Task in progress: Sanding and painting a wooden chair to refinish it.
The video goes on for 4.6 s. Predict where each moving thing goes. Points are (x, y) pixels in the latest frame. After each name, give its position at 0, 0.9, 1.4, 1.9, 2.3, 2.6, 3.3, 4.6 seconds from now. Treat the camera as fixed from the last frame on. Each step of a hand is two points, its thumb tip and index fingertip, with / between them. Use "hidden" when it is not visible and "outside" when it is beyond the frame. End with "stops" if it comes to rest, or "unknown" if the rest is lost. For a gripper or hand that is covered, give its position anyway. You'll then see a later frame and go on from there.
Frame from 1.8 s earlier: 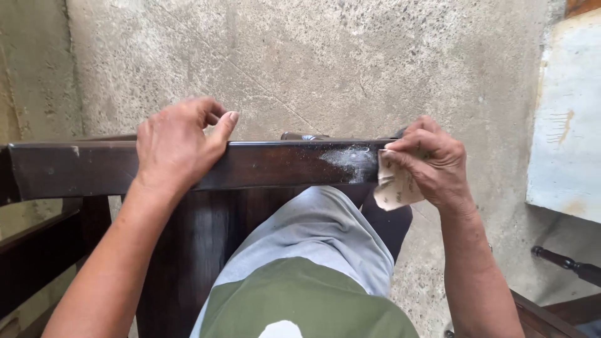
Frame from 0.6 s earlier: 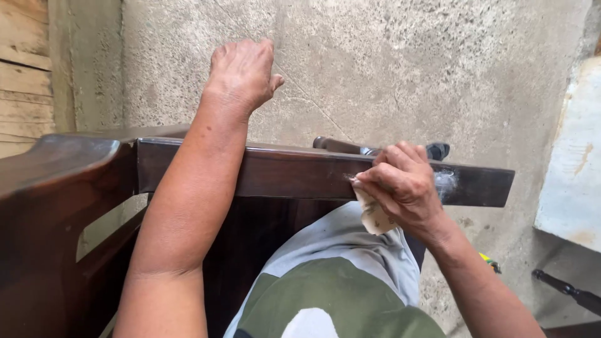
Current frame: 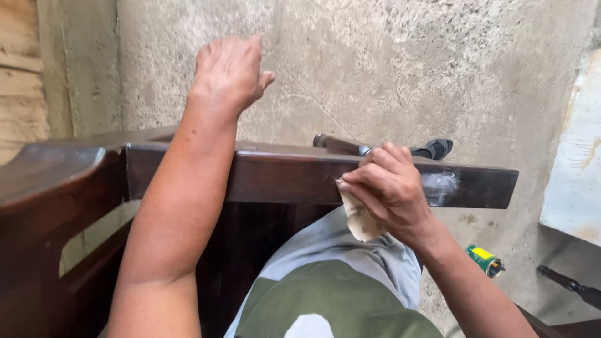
small piece of sandpaper: (362, 215) (358, 212) (363, 215) (374, 212) (366, 208) (369, 205) (371, 209) (438, 179)
left hand: (271, 75)/(247, 57) (273, 71)/(251, 53) (272, 77)/(250, 56) (273, 79)/(249, 60) (274, 84)/(250, 65) (279, 87)/(258, 66) (282, 87)/(261, 66) (407, 118)/(408, 92)
right hand: (348, 182)/(358, 178) (340, 188)/(346, 181) (345, 186)/(354, 182) (349, 182)/(360, 178) (348, 180)/(359, 180) (350, 179)/(363, 178) (350, 179)/(367, 179) (477, 167)/(492, 167)

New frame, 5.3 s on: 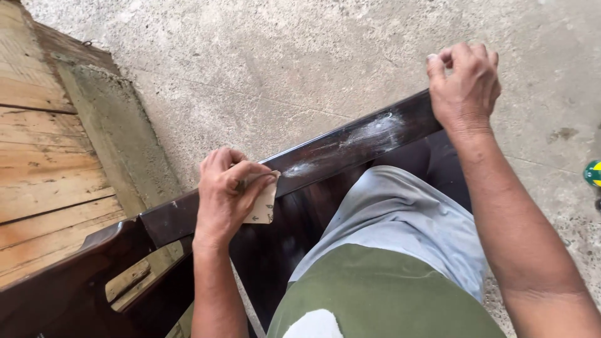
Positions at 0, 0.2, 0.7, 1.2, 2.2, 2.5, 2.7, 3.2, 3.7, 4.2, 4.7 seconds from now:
small piece of sandpaper: (261, 200) (278, 194) (287, 190) (284, 195) (288, 195) (291, 193) (292, 191) (262, 183) (368, 139) (301, 159) (300, 158)
left hand: (273, 179)/(266, 170) (292, 172)/(283, 165) (300, 172)/(293, 163) (288, 172)/(280, 169) (296, 169)/(285, 168) (297, 167)/(287, 166) (298, 167)/(288, 165) (213, 184)/(225, 187) (238, 217)/(229, 226) (172, 214)/(166, 206) (262, 218)/(242, 210)
right hand: (434, 64)/(444, 65) (435, 64)/(443, 74) (438, 65)/(443, 79) (440, 62)/(445, 78) (439, 63)/(444, 77) (439, 63)/(445, 78) (437, 63)/(443, 74) (325, 216)/(314, 139) (352, 145)/(343, 140) (289, 173)/(296, 156) (288, 173)/(301, 160)

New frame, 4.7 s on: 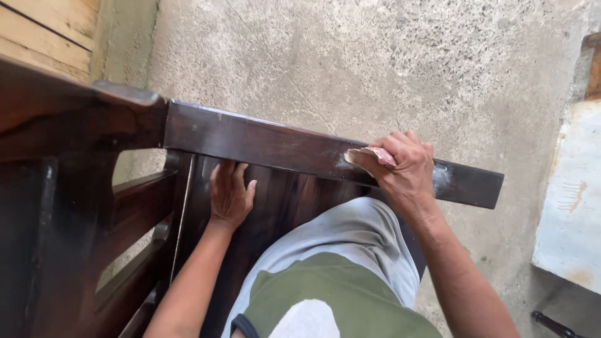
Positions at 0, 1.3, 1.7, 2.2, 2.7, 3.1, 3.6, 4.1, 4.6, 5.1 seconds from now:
small piece of sandpaper: (372, 156) (197, 121) (198, 125) (199, 126) (190, 125) (203, 128) (192, 129) (192, 122) (198, 125) (191, 126)
left hand: (255, 182)/(244, 163) (262, 179)/(249, 154) (263, 182)/(248, 149) (263, 182)/(248, 150) (262, 176)/(249, 146) (262, 181)/(248, 150) (261, 180)/(248, 150) (262, 179)/(249, 147) (261, 182)/(248, 149) (265, 176)/(248, 142)
right hand: (352, 161)/(369, 158) (186, 121)/(202, 118) (190, 126)/(205, 121) (188, 127)/(200, 122) (190, 123)/(202, 117) (198, 126)/(210, 120) (189, 126)/(202, 119) (186, 123)/(200, 119) (185, 125)/(205, 119) (185, 120)/(204, 118)

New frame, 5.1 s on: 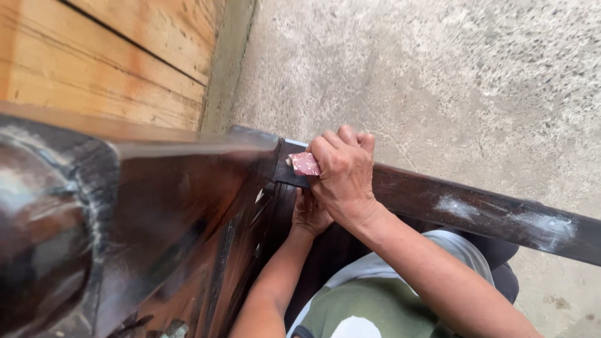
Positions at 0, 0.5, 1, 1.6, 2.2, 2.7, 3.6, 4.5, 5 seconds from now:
small piece of sandpaper: (304, 164) (304, 155) (311, 160) (309, 162) (320, 159) (310, 168) (300, 168) (311, 166) (305, 160)
left hand: (343, 202)/(330, 169) (338, 204)/(329, 175) (336, 206)/(329, 178) (338, 207)/(329, 176) (337, 203)/(329, 178) (336, 203)/(327, 182) (338, 205)/(329, 175) stops

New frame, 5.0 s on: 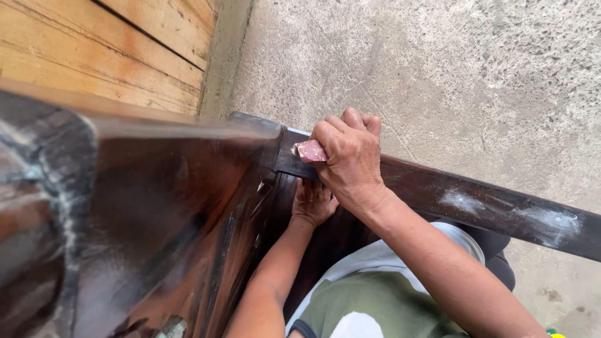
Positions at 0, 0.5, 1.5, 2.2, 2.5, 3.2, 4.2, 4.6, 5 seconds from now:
small piece of sandpaper: (310, 151) (315, 156) (333, 184) (334, 175) (320, 177) (326, 184) (320, 186) (330, 186) (318, 180)
right hand: (305, 148)/(320, 148) (305, 150)/(324, 149) (317, 154)/(316, 149) (312, 154)/(320, 144) (302, 153)/(314, 146) (304, 157)/(317, 151) (302, 157)/(312, 153) (310, 157)/(322, 154) (304, 154)/(316, 151)

